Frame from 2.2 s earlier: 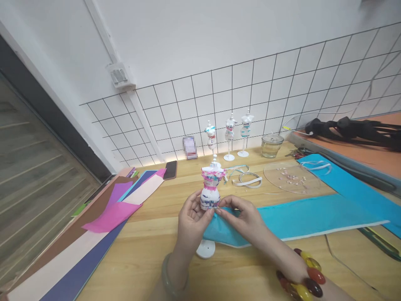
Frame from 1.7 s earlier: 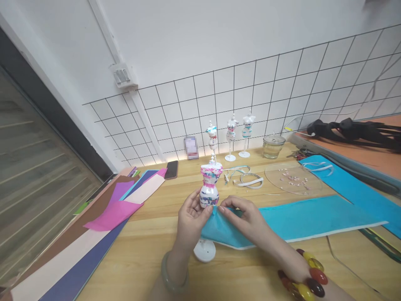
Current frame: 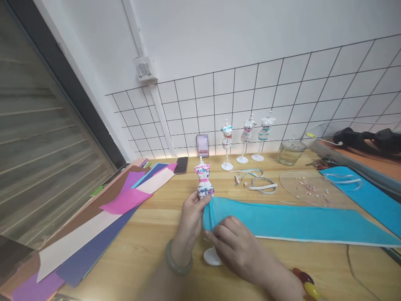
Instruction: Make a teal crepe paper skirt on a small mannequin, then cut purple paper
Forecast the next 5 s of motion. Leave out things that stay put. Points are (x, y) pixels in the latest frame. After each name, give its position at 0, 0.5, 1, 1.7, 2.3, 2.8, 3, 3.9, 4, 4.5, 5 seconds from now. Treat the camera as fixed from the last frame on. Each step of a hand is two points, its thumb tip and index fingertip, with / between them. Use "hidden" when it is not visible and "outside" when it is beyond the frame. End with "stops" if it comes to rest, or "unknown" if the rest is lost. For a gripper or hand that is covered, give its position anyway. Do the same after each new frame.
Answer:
small white mannequin with pink and navy marks: (205, 188) (211, 190) (220, 194) (219, 194) (221, 196) (222, 196) (222, 196) stops
long teal crepe paper strip with white edge: (294, 224) (296, 225) (299, 225) (296, 227) (296, 227) (296, 227) (295, 226) (294, 228) (294, 228) (294, 233) (295, 232)
left hand: (212, 196)/(211, 192) (217, 199)/(216, 192) (226, 206)/(225, 195) (226, 208)/(216, 185) (228, 212)/(218, 186) stops
right hand: (215, 241)/(209, 240) (233, 214)/(228, 205) (230, 208)/(230, 214) (232, 212)/(227, 215) (231, 210)/(230, 210) (231, 210)/(231, 210) (230, 210)/(231, 210) (232, 211)/(230, 215) (232, 211)/(231, 217) (230, 215)/(226, 219) (232, 216)/(234, 222)

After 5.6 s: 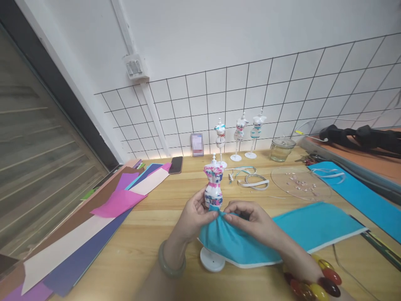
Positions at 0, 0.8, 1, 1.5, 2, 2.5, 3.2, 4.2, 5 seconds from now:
small white mannequin with pink and navy marks: (214, 195) (216, 196) (215, 197) (214, 196) (199, 188) (198, 187) (213, 197) (218, 196) (217, 194)
long teal crepe paper strip with white edge: (285, 227) (284, 226) (283, 226) (283, 226) (271, 223) (268, 220) (276, 218) stops
left hand: (220, 214)/(212, 183) (222, 215)/(215, 184) (221, 214)/(215, 185) (220, 208)/(215, 190) (206, 194)/(204, 192) (206, 194)/(203, 191) (218, 211)/(217, 192) (218, 210)/(209, 181) (219, 210)/(211, 184)
right hand: (225, 216)/(224, 220) (224, 211)/(224, 215) (223, 211)/(225, 215) (223, 209)/(223, 208) (219, 230)/(206, 224) (217, 247)/(203, 237) (222, 210)/(221, 212) (224, 213)/(224, 209) (224, 208)/(225, 211)

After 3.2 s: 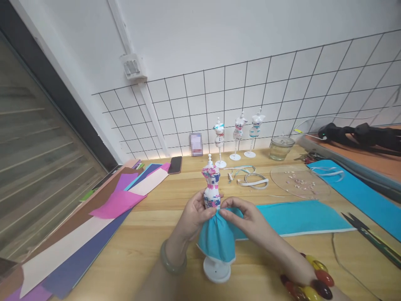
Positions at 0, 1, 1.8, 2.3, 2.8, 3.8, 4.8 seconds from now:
left hand: (217, 211)/(216, 191) (218, 210)/(209, 181) (218, 210)/(211, 184) (219, 212)/(213, 185) (222, 215)/(218, 188) stops

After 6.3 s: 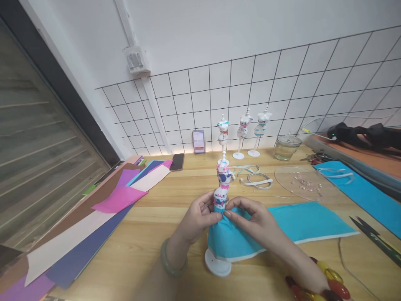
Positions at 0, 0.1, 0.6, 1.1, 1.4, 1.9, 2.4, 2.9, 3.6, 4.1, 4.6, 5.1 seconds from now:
small white mannequin with pink and navy marks: (221, 197) (221, 197) (220, 198) (204, 185) (205, 186) (204, 186) (215, 192) (219, 194) stops
long teal crepe paper strip with white edge: (282, 221) (282, 221) (282, 221) (265, 213) (261, 213) (262, 213) (273, 212) stops
left hand: (225, 217)/(223, 190) (225, 218)/(223, 190) (227, 212)/(227, 197) (208, 192)/(212, 191) (209, 193)/(212, 190) (208, 194)/(211, 189) (218, 205)/(223, 194) (220, 208)/(218, 182) (221, 209)/(216, 183) (219, 207)/(212, 180) stops
right hand: (227, 212)/(226, 211) (227, 211)/(226, 211) (226, 210)/(228, 209) (217, 239)/(208, 223) (219, 232)/(209, 229) (224, 232)/(211, 221) (227, 204)/(226, 207) (226, 209)/(226, 209) (226, 209)/(229, 210) (227, 206)/(228, 206) (228, 214)/(223, 214) (227, 212)/(221, 210)

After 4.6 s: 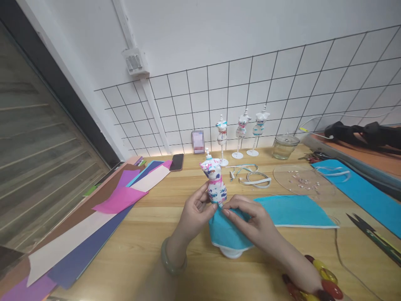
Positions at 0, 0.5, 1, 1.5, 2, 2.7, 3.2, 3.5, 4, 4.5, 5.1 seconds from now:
small white mannequin with pink and navy marks: (217, 191) (219, 192) (221, 191) (221, 192) (218, 191) (204, 186) (203, 186) (212, 189) (215, 192) stops
long teal crepe paper strip with white edge: (273, 210) (272, 209) (273, 209) (273, 209) (271, 209) (260, 212) (255, 214) (233, 224) (237, 232) stops
left hand: (217, 205)/(210, 180) (219, 207)/(211, 181) (220, 206)/(214, 181) (221, 208)/(214, 182) (219, 202)/(212, 182) (208, 193)/(203, 183) (207, 191)/(201, 182) (211, 199)/(208, 185) (215, 202)/(213, 185) (216, 206)/(213, 185) (217, 207)/(213, 187)
right hand: (226, 212)/(222, 212) (226, 210)/(220, 209) (226, 206)/(226, 205) (226, 206)/(227, 205) (227, 209)/(224, 202) (220, 224)/(206, 217) (214, 241)/(205, 234) (228, 201)/(224, 195) (223, 207)/(225, 209) (224, 208)/(223, 209) (224, 208)/(222, 210)

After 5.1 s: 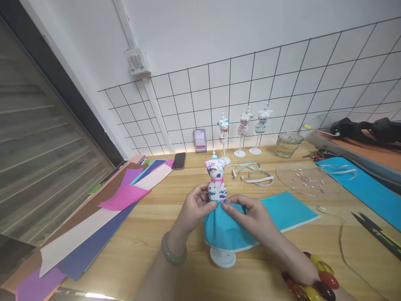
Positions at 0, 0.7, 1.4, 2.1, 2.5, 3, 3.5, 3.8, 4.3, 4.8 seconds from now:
long teal crepe paper strip with white edge: (238, 232) (239, 234) (238, 236) (237, 237) (235, 239) stops
right hand: (224, 205)/(223, 207) (225, 205)/(224, 210) (224, 209)/(229, 215) (227, 209)/(224, 208) (227, 213)/(223, 210) (227, 215)/(222, 211) (227, 215)/(222, 212) (228, 214)/(222, 210) (228, 211)/(225, 205) (228, 213)/(221, 209)

